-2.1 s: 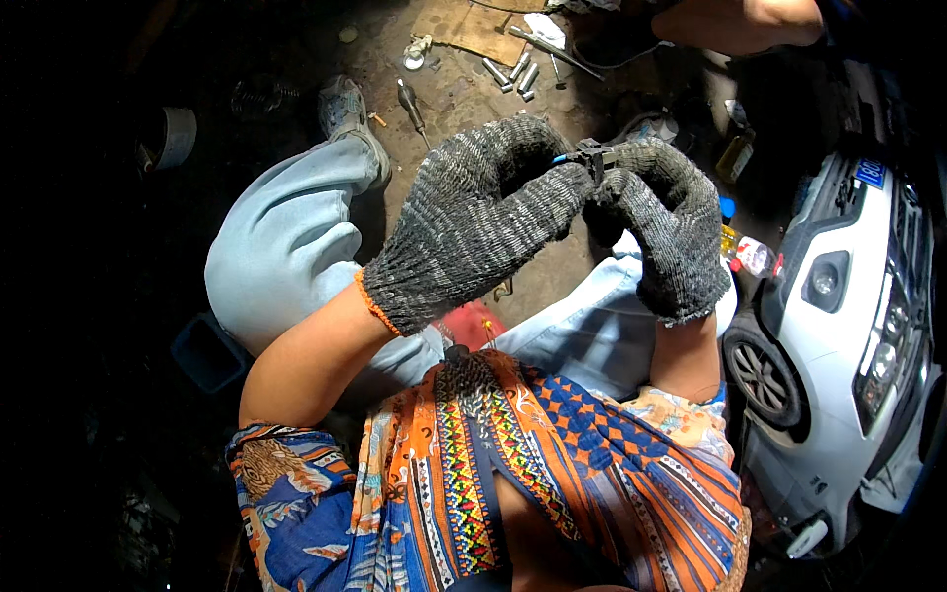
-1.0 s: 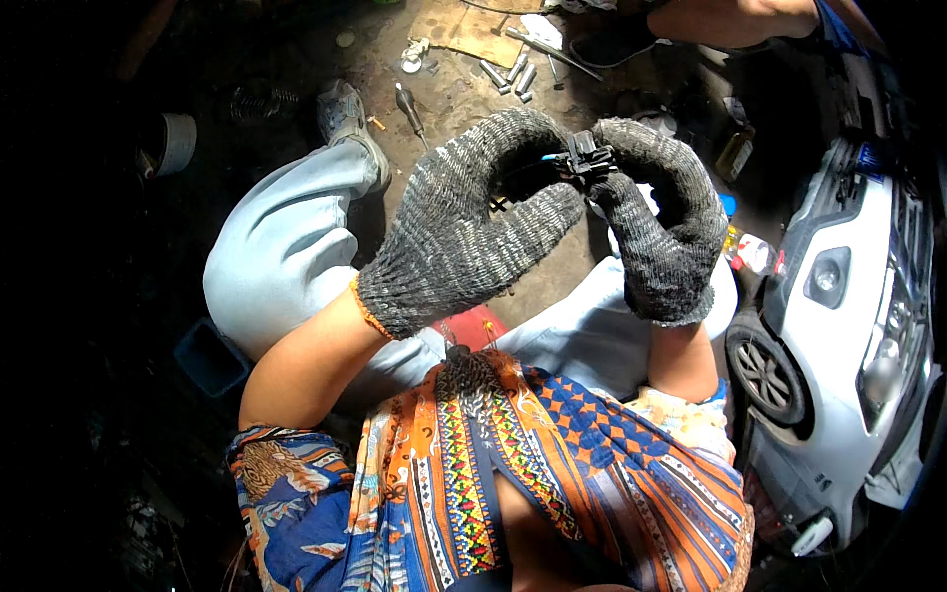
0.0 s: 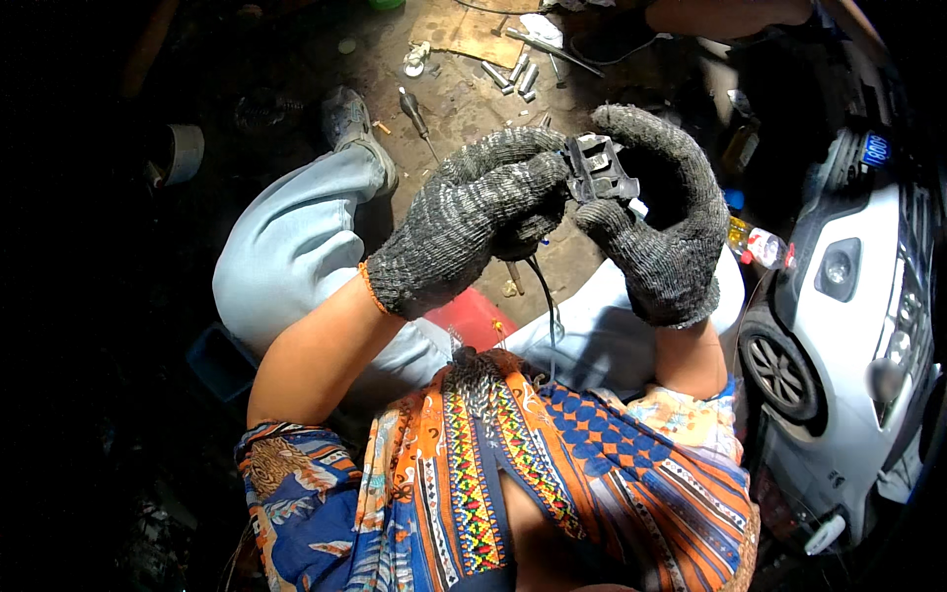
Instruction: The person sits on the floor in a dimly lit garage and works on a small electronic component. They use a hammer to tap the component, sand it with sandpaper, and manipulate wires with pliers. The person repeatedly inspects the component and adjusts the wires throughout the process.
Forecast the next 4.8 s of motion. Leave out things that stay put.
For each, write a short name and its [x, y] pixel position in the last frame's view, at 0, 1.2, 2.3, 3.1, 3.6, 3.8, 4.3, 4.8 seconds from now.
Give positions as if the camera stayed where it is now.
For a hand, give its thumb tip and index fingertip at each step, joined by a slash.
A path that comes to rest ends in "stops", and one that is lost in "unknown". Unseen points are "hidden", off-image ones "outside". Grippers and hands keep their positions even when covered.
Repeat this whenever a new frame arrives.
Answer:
small black electronic component with wires: [598, 169] [586, 198] [583, 137] [583, 136] [571, 134] [563, 136] [471, 87] [364, 48]
left hand: [550, 193]/[563, 165] [553, 229]/[570, 174] [554, 164]/[569, 165] [559, 170]/[567, 165] [539, 165]/[550, 151] [550, 173]/[547, 146] [490, 102]/[500, 92] [382, 7]/outside
right hand: [573, 226]/[613, 123] [578, 228]/[602, 164] [600, 170]/[587, 143] [598, 168]/[582, 142] [599, 144]/[586, 131] [580, 161]/[584, 135] [539, 106]/[541, 80] [545, 18]/[525, 37]

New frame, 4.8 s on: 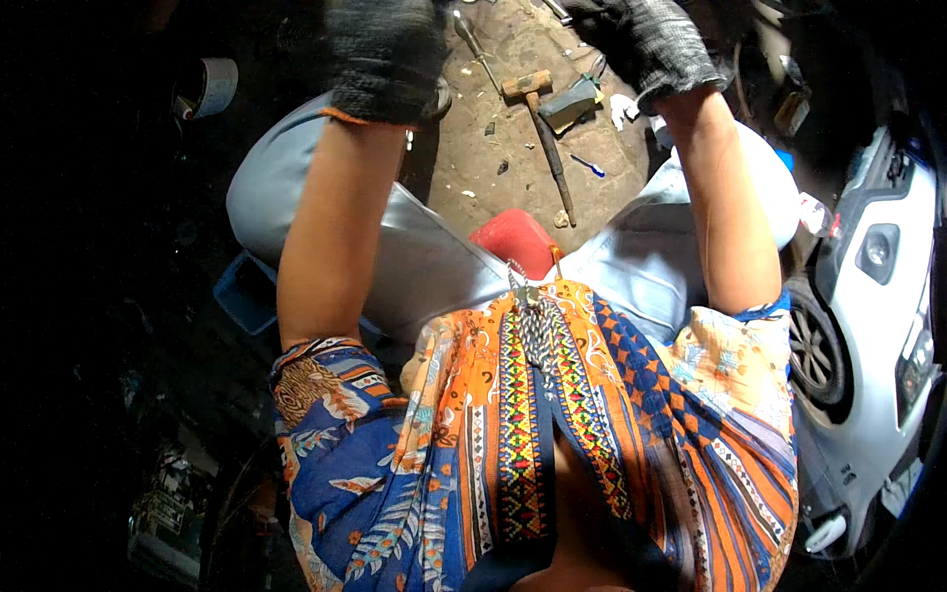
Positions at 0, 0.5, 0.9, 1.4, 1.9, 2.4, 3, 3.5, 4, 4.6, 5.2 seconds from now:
small black electronic component with wires: outside outside outside [254, 19] [278, 15] [390, 125] [378, 24] [503, 9] [453, 56] [345, 37] [425, 45]
soldering iron with dark handle: [476, 49] [476, 49] [476, 49] [476, 49] [476, 49] [466, 15] [492, 46] [558, 62] [538, 59] [496, 59] [507, 74]
gray and yellow sandpaper piece: [570, 104] [569, 112] [567, 138] [532, 153] [536, 169] stops
left hand: outside outside outside [306, 37]/[291, 11] [309, 32]/outside [352, 122]/[342, 88] outside outside outside/[478, 18] outside/[348, 29] [362, 3]/[437, 20]
right hand: outside [589, 77]/[605, 88] [584, 110]/[596, 114] [556, 139]/[566, 132] [554, 155]/[573, 135] [472, 55]/[489, 43] [462, 75]/[485, 59] [560, 61]/[551, 68] [466, 80]/[458, 73] [481, 79]/[475, 70] [500, 92]/[499, 89]

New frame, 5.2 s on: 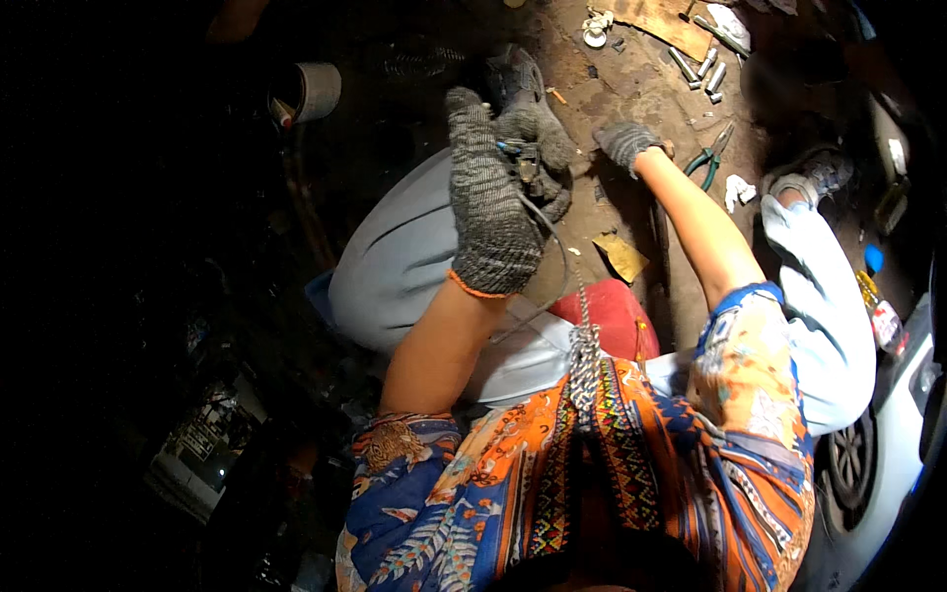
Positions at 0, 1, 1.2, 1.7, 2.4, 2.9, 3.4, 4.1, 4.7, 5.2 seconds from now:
small black electronic component with wires: [525, 163] [566, 146] [567, 150] [550, 145] [559, 149] [540, 137] [554, 129] [592, 96] [684, 64] [681, 57]
soldering iron with dark handle: [612, 140] [639, 247] [645, 255] [619, 254] [634, 246] [603, 226] [617, 217] [649, 176] [701, 168] [714, 171]
left hand: [455, 96]/[539, 135] [504, 70]/[576, 115] [517, 80]/[568, 107] [517, 100]/[546, 105] [530, 88]/[566, 123] [505, 78]/[535, 119] [522, 77]/[553, 80] [536, 38]/[582, 73] [657, 9]/[686, 34] outside/[670, 22]
right hand: [604, 139]/[603, 134] [674, 309]/[656, 280] [670, 342]/[664, 286] [644, 303]/[626, 290] [659, 331]/[654, 278] [625, 275]/[618, 250] [633, 268]/[634, 239] [662, 228]/[676, 216] [703, 220]/[688, 211] [716, 212]/[696, 214]

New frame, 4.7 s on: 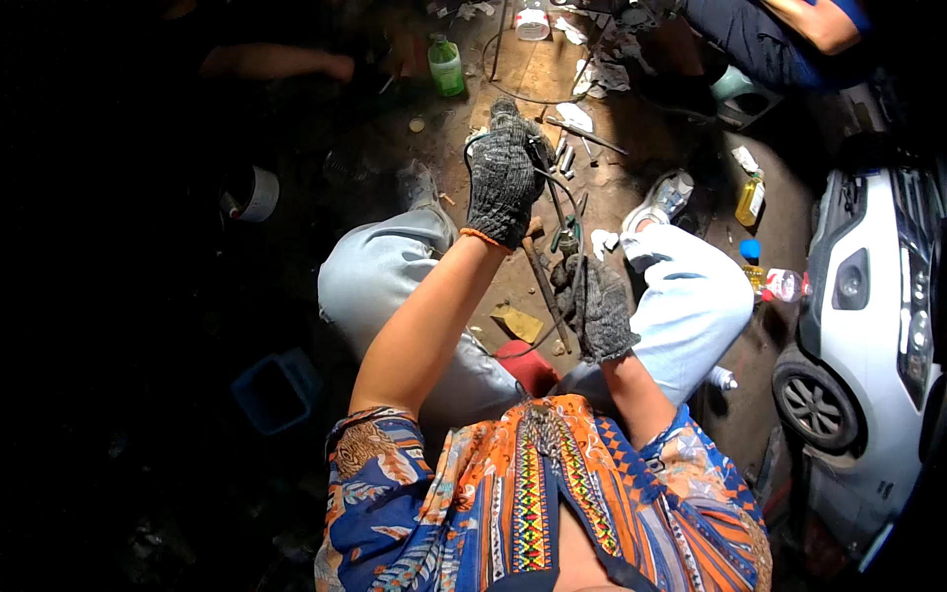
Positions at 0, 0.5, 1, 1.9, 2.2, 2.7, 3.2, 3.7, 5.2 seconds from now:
small black electronic component with wires: [533, 151] [527, 145] [567, 160] [565, 219] [534, 201] [446, 240] [471, 244] [487, 231] [515, 210]
soldering iron with dark handle: [564, 231] [574, 230] [575, 196] [590, 225] [563, 189] [577, 248] [519, 226] [560, 198] [608, 167]
left hand: [509, 112]/[531, 126] [490, 93]/[517, 120] [561, 131]/[569, 112] [567, 240]/[561, 234] [530, 175]/[540, 213] [411, 198]/[440, 204] [443, 189]/[475, 200] [437, 182]/[498, 210] [520, 234]/[504, 161]
right hand: [574, 268]/[560, 266] [582, 257]/[567, 266] [581, 243]/[562, 225] [646, 235]/[613, 248] [604, 258]/[584, 238] [615, 285]/[605, 280] [515, 314]/[525, 310] [554, 276]/[533, 269] [577, 230]/[573, 226]

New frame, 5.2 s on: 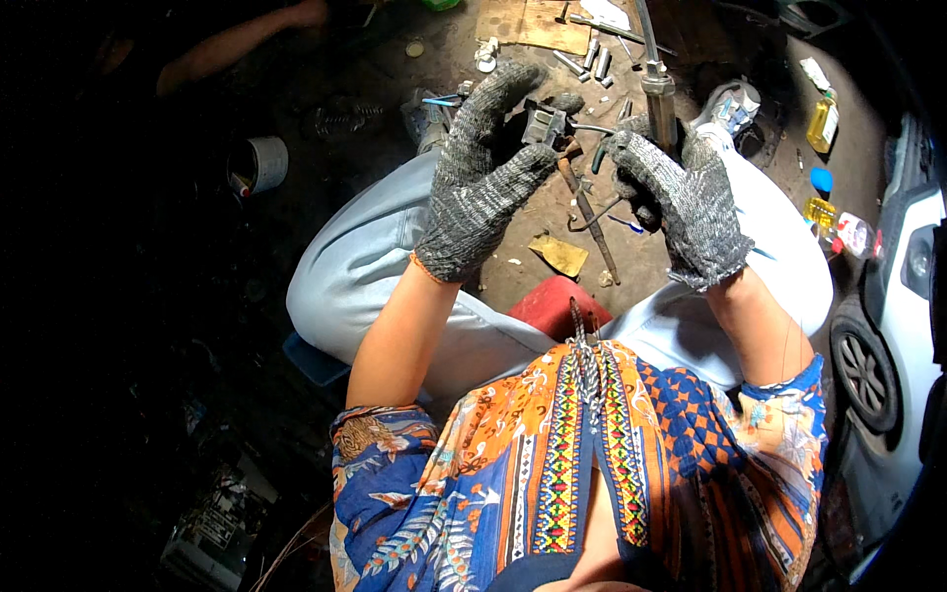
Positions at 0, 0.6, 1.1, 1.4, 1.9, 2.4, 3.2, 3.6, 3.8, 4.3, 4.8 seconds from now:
small black electronic component with wires: [545, 126] [539, 116] [554, 131] [572, 143] [572, 144] [579, 147] [543, 141] [546, 143] [538, 142] [553, 164] [544, 182]
soldering iron with dark handle: [654, 71] [736, 66] [608, 71] [643, 70] [621, 94] [625, 92] [602, 72] [587, 81] [582, 81] [598, 70] [584, 79]
left hand: [551, 153]/[524, 71] [543, 132]/[535, 91] [566, 151]/[554, 103] [584, 169]/[576, 114] [586, 169]/[577, 117] [567, 152]/[575, 117] [508, 120]/[548, 124] [532, 133]/[563, 156] [503, 111]/[546, 131] [524, 136]/[556, 151] [508, 139]/[560, 169]
right hand: [621, 146]/[619, 141] [658, 119]/[668, 103] [585, 150]/[589, 149] [590, 164]/[600, 173] [584, 173]/[610, 141] [589, 168]/[615, 139] [596, 147]/[610, 118] [593, 142]/[608, 120] [590, 139]/[607, 117] [593, 140]/[608, 104] [584, 151]/[588, 112]

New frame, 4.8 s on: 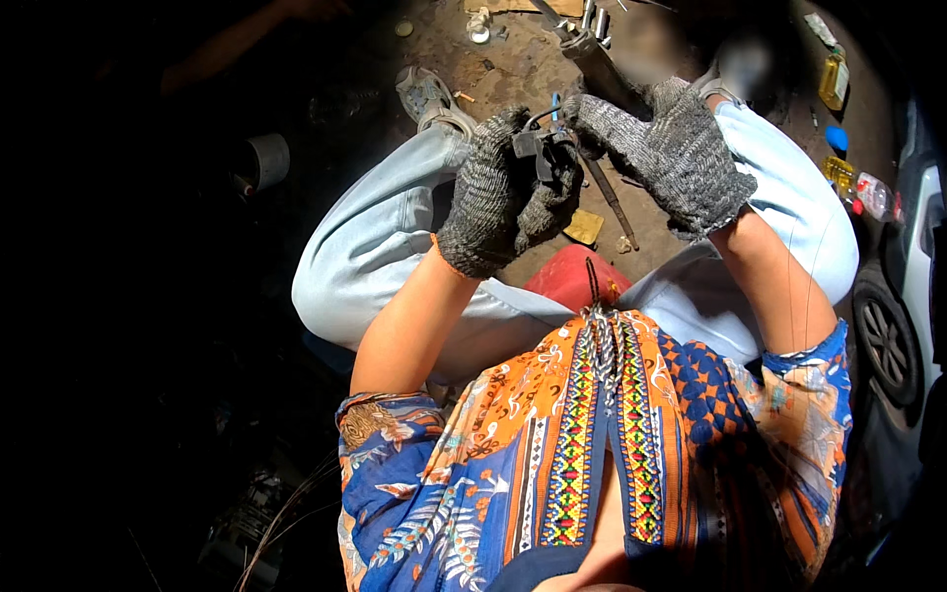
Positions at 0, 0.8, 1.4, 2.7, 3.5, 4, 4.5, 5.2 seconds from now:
small black electronic component with wires: [540, 149] [519, 143] [531, 150] [557, 122] [557, 103] [570, 114] [577, 115] [561, 124]
soldering iron with dark handle: [571, 36] [574, 50] [590, 36] [605, 51] [617, 35] [570, 79] [583, 81] [579, 33]
left hand: [497, 106]/[556, 135] [504, 107]/[524, 119] [542, 137]/[556, 130] [572, 148]/[548, 81] [557, 127]/[546, 73] [552, 127]/[558, 94] [561, 123]/[574, 100] [538, 116]/[556, 107]
right hand: [579, 112]/[582, 71] [580, 129]/[587, 103] [593, 114]/[585, 81] [587, 139]/[592, 94] [598, 122]/[601, 74] [608, 130]/[604, 73] [596, 128]/[603, 86] [584, 99]/[595, 114]

